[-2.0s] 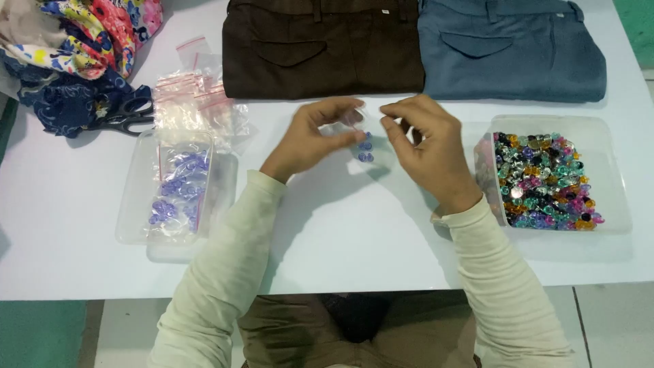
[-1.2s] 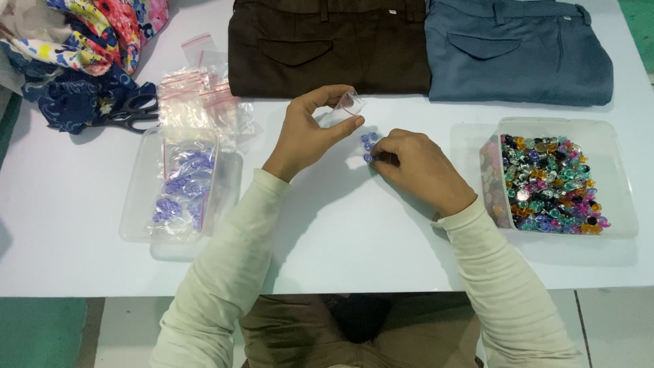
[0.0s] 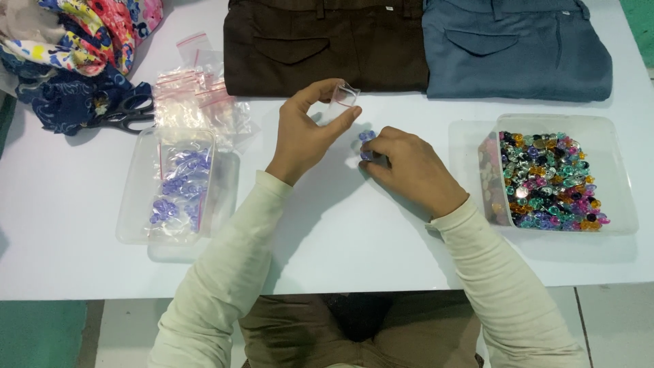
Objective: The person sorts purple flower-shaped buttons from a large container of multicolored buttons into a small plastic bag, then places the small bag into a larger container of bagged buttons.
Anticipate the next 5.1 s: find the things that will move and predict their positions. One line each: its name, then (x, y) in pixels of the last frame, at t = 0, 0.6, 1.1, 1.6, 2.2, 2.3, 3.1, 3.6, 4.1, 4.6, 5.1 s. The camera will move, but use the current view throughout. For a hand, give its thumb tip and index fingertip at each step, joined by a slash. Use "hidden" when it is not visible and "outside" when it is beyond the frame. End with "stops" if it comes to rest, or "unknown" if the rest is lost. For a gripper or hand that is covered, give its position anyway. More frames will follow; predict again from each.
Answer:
small clear zip bag: (342, 100) (356, 131) (338, 98) (347, 119) (342, 113) (343, 108) (361, 127) (345, 110) (345, 111) (357, 123) (343, 113)
left hand: (361, 111)/(344, 83) (378, 145)/(374, 107) (357, 106)/(338, 81) (367, 130)/(356, 98) (360, 105)/(349, 85) (362, 107)/(345, 85) (379, 138)/(373, 103) (356, 112)/(344, 82) (358, 120)/(349, 88) (373, 130)/(370, 96) (355, 120)/(350, 89)
right hand: (369, 166)/(365, 151) (378, 125)/(371, 116) (374, 150)/(373, 134) (382, 148)/(378, 141) (385, 129)/(384, 114) (381, 137)/(374, 116) (386, 118)/(378, 111) (371, 135)/(377, 123) (371, 147)/(374, 141) (386, 112)/(389, 102) (375, 142)/(367, 135)

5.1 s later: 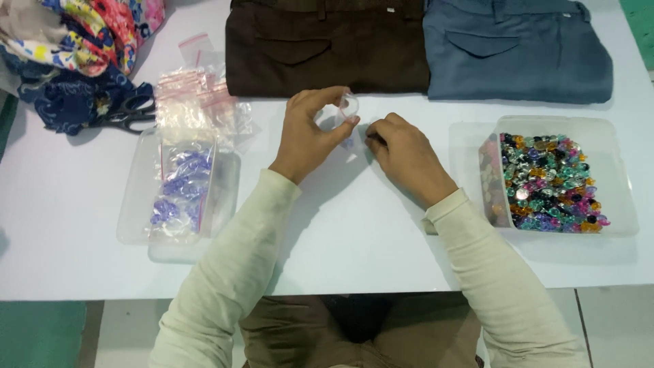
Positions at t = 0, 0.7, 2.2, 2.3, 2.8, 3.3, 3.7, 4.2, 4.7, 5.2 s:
small clear zip bag: (342, 114) (359, 129) (350, 139) (358, 144) (348, 143) (348, 138) (345, 142) (349, 141) (359, 152) (353, 166)
left hand: (354, 122)/(349, 91) (371, 138)/(367, 111) (337, 133)/(335, 129) (336, 128)/(334, 128) (333, 128)/(331, 124) (332, 126)/(326, 125) (331, 128)/(329, 127) (327, 129)/(329, 125) (340, 135)/(344, 129) (352, 146)/(355, 140)
right hand: (374, 144)/(366, 136) (383, 116)/(376, 106) (347, 169)/(348, 135) (374, 139)/(370, 122) (351, 153)/(365, 146) (351, 149)/(349, 140) (352, 146)/(346, 131) (340, 153)/(342, 142) (366, 133)/(362, 108) (363, 145)/(361, 142)

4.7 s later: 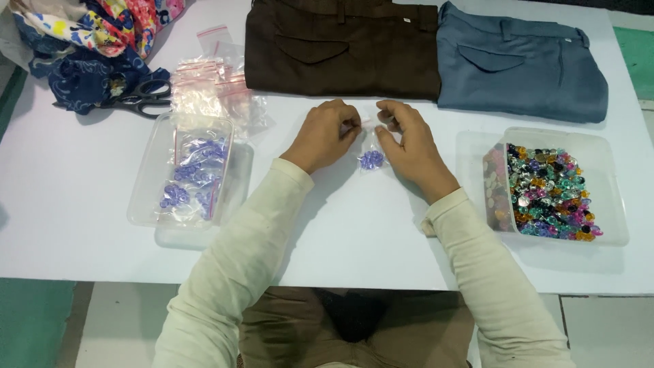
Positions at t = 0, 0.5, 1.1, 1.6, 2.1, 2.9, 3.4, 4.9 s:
small clear zip bag: (370, 150) (364, 162) (356, 166) (351, 174) (344, 179) (352, 167) (356, 157) (188, 148)
left hand: (352, 132)/(357, 127) (364, 143)/(367, 137) (360, 139)/(362, 141) (351, 148)/(352, 148) (343, 152)/(346, 146) (352, 147)/(362, 140) (363, 135)/(357, 98) (178, 152)/(174, 138)
right hand: (380, 131)/(378, 106) (376, 143)/(375, 140) (378, 144)/(377, 147) (372, 152)/(372, 155) (366, 160)/(365, 164) (359, 172)/(354, 144) (363, 141)/(362, 140) (208, 150)/(197, 139)

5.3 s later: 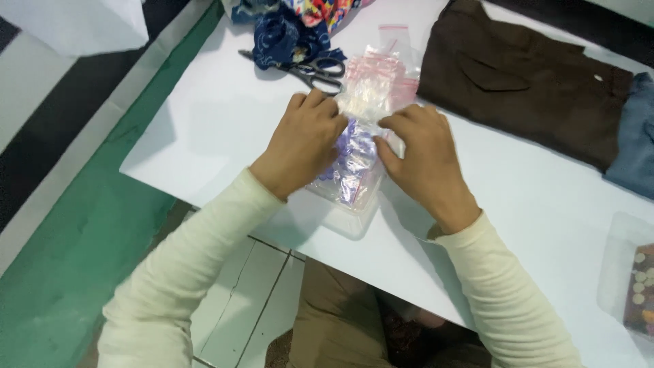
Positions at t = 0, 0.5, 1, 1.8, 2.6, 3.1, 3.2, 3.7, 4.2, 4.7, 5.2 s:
left hand: (330, 149)/(338, 127) (472, 295)/(460, 237) (531, 333)/(539, 281) outside outside outside outside outside outside outside outside
right hand: (377, 139)/(379, 126) (489, 210)/(499, 180) (526, 297)/(539, 263) outside outside outside outside outside outside outside outside

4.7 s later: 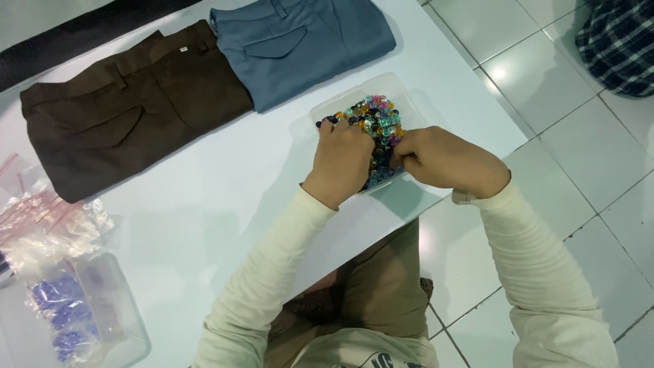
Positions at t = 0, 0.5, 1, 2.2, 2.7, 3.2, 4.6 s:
left hand: (355, 156)/(358, 160) (356, 160)/(360, 162) (342, 150)/(350, 146) (360, 155)/(363, 153) (372, 156)/(375, 158) (365, 149)/(366, 144) (369, 162)/(374, 166)

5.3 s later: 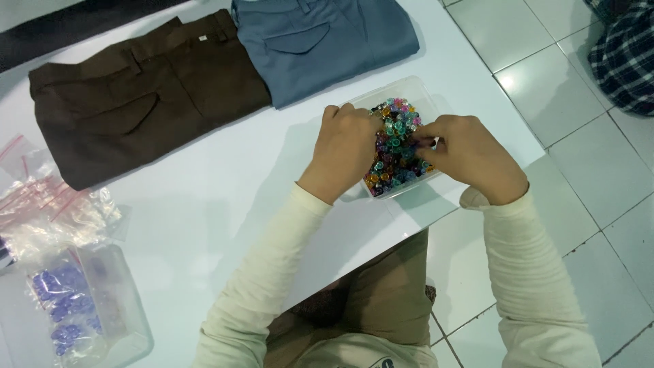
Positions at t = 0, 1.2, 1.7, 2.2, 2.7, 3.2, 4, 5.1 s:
left hand: (366, 137)/(373, 136) (372, 130)/(377, 124) (372, 121)/(378, 114) (364, 124)/(369, 120) (349, 149)/(353, 143) (382, 124)/(390, 117) (378, 158)/(389, 152) (376, 153)/(380, 149)
right hand: (422, 151)/(418, 137) (404, 119)/(397, 115) (413, 109)/(399, 103) (395, 140)/(391, 114) (387, 155)/(376, 145) (403, 130)/(391, 119) (413, 161)/(397, 145) (410, 170)/(406, 163)

